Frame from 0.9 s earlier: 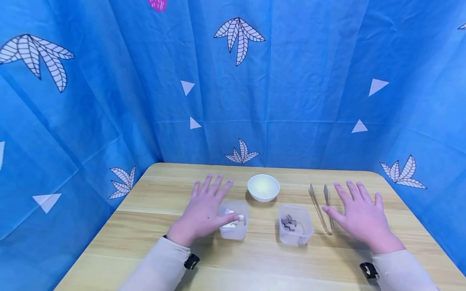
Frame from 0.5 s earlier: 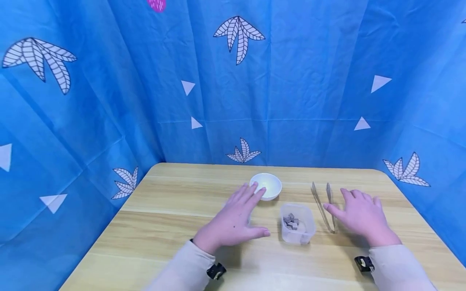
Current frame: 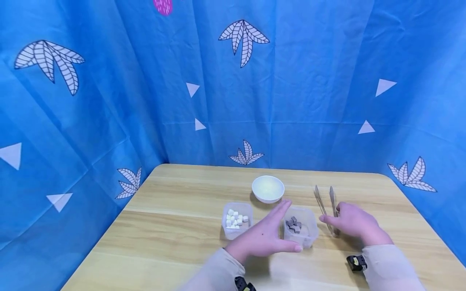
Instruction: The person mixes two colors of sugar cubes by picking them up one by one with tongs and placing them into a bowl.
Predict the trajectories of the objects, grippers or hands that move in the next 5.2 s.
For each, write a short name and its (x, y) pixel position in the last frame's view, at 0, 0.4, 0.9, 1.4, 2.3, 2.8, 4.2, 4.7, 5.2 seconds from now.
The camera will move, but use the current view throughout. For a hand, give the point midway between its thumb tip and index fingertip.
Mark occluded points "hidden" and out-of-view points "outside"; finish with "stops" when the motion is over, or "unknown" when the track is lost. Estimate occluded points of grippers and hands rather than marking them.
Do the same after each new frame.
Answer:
metal tongs: (328, 210) (327, 210) (323, 207) (323, 192) (317, 214) (315, 216) (311, 190) (303, 193) (303, 193)
brown sugar cube: hidden hidden hidden hidden hidden hidden (281, 183) (279, 185) (265, 194)
right hand: (328, 217) (329, 224) (335, 219) (329, 196) (321, 218) (318, 221) (319, 195) (308, 196) (306, 197)

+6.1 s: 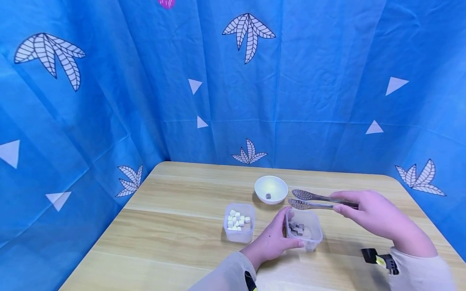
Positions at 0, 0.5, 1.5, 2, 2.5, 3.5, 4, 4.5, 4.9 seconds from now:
metal tongs: (323, 202) (324, 214) (317, 218) (320, 206) (310, 196) (312, 198) (320, 214) (314, 219) (313, 221)
brown sugar cube: hidden hidden hidden (292, 205) (286, 190) (267, 192) stops
right hand: (329, 203) (330, 213) (321, 219) (326, 207) (315, 199) (320, 202) (325, 215) (320, 224) (319, 226)

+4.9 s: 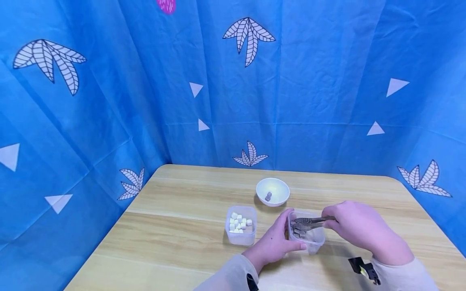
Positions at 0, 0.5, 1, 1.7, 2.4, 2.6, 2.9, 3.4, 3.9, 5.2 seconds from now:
metal tongs: (315, 222) (320, 218) (314, 198) (306, 194) (308, 196) (314, 196) (320, 203) (322, 216) (317, 220) (316, 222)
brown sugar cube: hidden hidden (288, 191) (286, 186) (270, 199) stops
right hand: (321, 227) (325, 220) (322, 203) (311, 200) (313, 200) (318, 200) (325, 206) (326, 216) (320, 223) (320, 226)

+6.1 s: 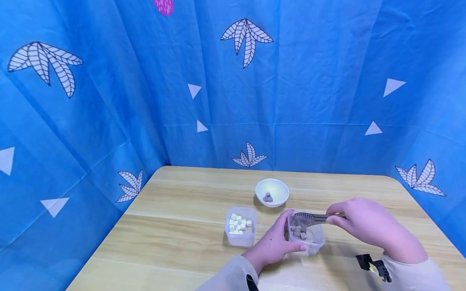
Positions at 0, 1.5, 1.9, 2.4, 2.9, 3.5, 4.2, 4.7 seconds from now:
metal tongs: (318, 219) (310, 194) (320, 203) (318, 228) (313, 227) (313, 223) (321, 210) (310, 199)
brown sugar cube: (295, 221) (272, 196) stops
brown sugar cube: hidden hidden hidden hidden hidden hidden (294, 210) (287, 195)
right hand: (323, 220) (316, 200) (326, 206) (324, 229) (318, 229) (318, 225) (326, 213) (317, 203)

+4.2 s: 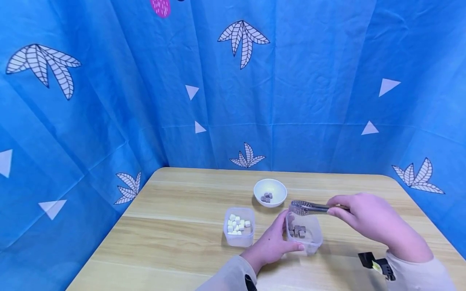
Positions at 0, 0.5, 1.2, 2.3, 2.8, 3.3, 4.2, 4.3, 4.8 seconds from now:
metal tongs: (319, 209) (308, 198) (305, 200) (320, 219) (312, 226) (310, 226) (321, 200) (318, 197) (308, 197)
brown sugar cube: (292, 209) (285, 194) (272, 199) stops
brown sugar cube: hidden hidden hidden hidden hidden hidden (292, 198) (290, 195) (285, 192)
right hand: (324, 211) (314, 202) (310, 204) (323, 219) (315, 227) (314, 229) (327, 203) (324, 201) (314, 201)

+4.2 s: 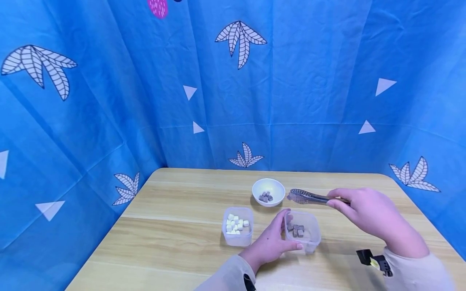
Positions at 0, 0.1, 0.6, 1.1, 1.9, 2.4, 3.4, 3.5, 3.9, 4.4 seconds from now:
metal tongs: (318, 199) (316, 196) (306, 196) (303, 196) (315, 206) (315, 223) (315, 218) (315, 216) (314, 205) (305, 194)
brown sugar cube: (290, 197) (288, 195) (283, 191) (273, 200) stops
brown sugar cube: hidden hidden hidden hidden hidden hidden hidden hidden (288, 204) (283, 190)
right hand: (324, 201) (322, 200) (312, 200) (307, 202) (320, 207) (319, 224) (320, 219) (320, 217) (319, 206) (310, 198)

